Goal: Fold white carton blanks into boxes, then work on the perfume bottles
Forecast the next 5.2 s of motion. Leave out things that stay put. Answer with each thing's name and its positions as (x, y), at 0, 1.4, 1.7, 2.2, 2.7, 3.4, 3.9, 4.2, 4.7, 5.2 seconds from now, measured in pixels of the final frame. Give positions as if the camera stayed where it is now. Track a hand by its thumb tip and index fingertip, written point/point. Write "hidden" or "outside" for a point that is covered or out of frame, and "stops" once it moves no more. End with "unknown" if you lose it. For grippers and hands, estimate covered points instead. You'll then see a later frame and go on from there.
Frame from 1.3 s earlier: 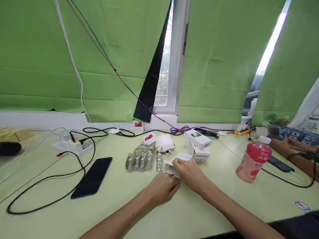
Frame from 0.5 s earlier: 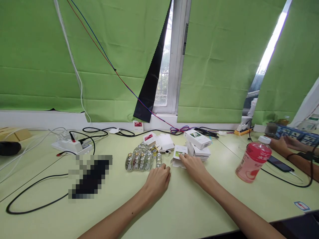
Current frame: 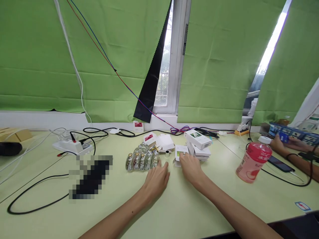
white carton with red picture: (150, 139) (149, 140) (149, 139) (149, 140) (155, 134) (170, 142) (172, 155) (174, 154) (174, 152) (173, 149)
left hand: (167, 172)/(166, 169) (171, 177)/(170, 181) (171, 176)/(171, 180) (172, 176)/(170, 181) (171, 176)/(169, 180) (168, 161)/(164, 151) (169, 161)/(165, 148) (171, 164)/(167, 151) (172, 165)/(170, 151) (171, 161)/(169, 150)
right hand: (188, 167)/(182, 159) (158, 145)/(156, 143) (157, 144)/(155, 144) (159, 146)/(157, 145) (165, 144)/(162, 139) (179, 160)/(175, 147) (182, 169)/(176, 156) (186, 167)/(179, 156) (185, 168)/(179, 155) (184, 158)/(179, 154)

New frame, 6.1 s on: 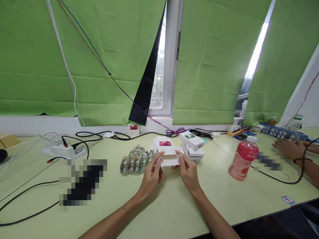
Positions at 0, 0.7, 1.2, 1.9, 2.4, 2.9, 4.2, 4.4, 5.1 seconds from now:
left hand: (161, 160)/(163, 152) (166, 164)/(170, 159) (167, 164)/(169, 157) (167, 168)/(173, 162) (169, 174)/(175, 169) (168, 171)/(175, 164) (168, 169)/(170, 168) stops
right hand: (180, 156)/(174, 151) (177, 156)/(177, 148) (177, 155)/(177, 146) (179, 153)/(176, 157) (178, 153)/(176, 158) (179, 153)/(178, 163) (172, 158)/(169, 163) stops

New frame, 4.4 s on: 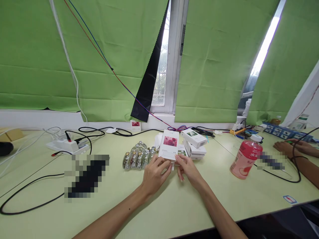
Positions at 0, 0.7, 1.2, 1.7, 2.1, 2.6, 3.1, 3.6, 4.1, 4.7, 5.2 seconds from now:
white carton with red picture: (169, 145) (170, 145) (169, 145) (167, 145) (168, 146) (174, 150) stops
right hand: (175, 155)/(171, 158) (174, 157)/(170, 159) (173, 158)/(169, 159) (172, 156)/(171, 161) (172, 156)/(172, 162) (180, 159)/(179, 168) (181, 158)/(181, 168) (183, 156)/(181, 166) (183, 156)/(181, 165) (184, 155)/(181, 164) (182, 157)/(179, 165)

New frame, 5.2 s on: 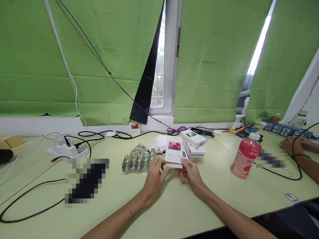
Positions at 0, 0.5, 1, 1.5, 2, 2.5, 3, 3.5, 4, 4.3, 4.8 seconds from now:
left hand: (171, 166)/(167, 167) (170, 166)/(167, 165) (170, 166)/(167, 163) (170, 165)/(166, 158) (170, 165)/(167, 152) (172, 166)/(170, 152) (172, 166)/(170, 152) stops
right hand: (181, 158)/(179, 166) (180, 159)/(178, 167) (179, 160)/(177, 166) (180, 160)/(177, 166) (180, 161)/(177, 169) (179, 162)/(178, 170) (179, 161)/(173, 165) (178, 163)/(182, 148) (177, 164)/(177, 152) stops

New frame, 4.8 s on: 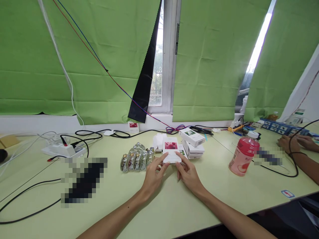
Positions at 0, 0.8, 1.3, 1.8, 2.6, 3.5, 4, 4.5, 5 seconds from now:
white carton with red picture: (171, 149) (171, 150) (171, 151) (171, 151) (171, 151) (172, 149) (169, 155) (168, 157) (166, 158)
left hand: (168, 162)/(168, 153) (168, 162)/(168, 153) (168, 162)/(168, 154) (168, 162)/(168, 154) (167, 161)/(169, 155) (166, 160)/(161, 149) (166, 162)/(163, 151) (164, 163)/(160, 150) unknown
right hand: (176, 162)/(175, 152) (177, 162)/(175, 152) (177, 162)/(175, 153) (177, 162)/(175, 154) (178, 161)/(175, 153) (179, 161)/(183, 147) (173, 166)/(174, 158) (169, 172)/(170, 165) (170, 172)/(171, 161)

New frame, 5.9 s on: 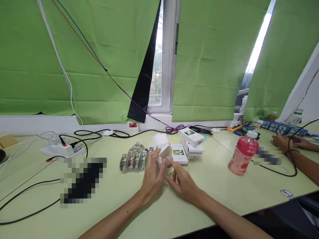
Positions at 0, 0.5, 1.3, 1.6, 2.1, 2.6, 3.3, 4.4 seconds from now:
left hand: (163, 161)/(161, 149) (159, 165)/(166, 153) (161, 162)/(164, 153) (161, 161)/(162, 151) (166, 162)/(163, 152) (166, 163)/(162, 152) (164, 161)/(159, 152) (166, 164)/(163, 151)
right hand: (168, 179)/(168, 159) (170, 176)/(170, 157) (174, 169)/(176, 152) (175, 168)/(177, 153) (175, 169)/(176, 153) (175, 169)/(177, 152) (173, 172)/(169, 172) (171, 175)/(167, 162)

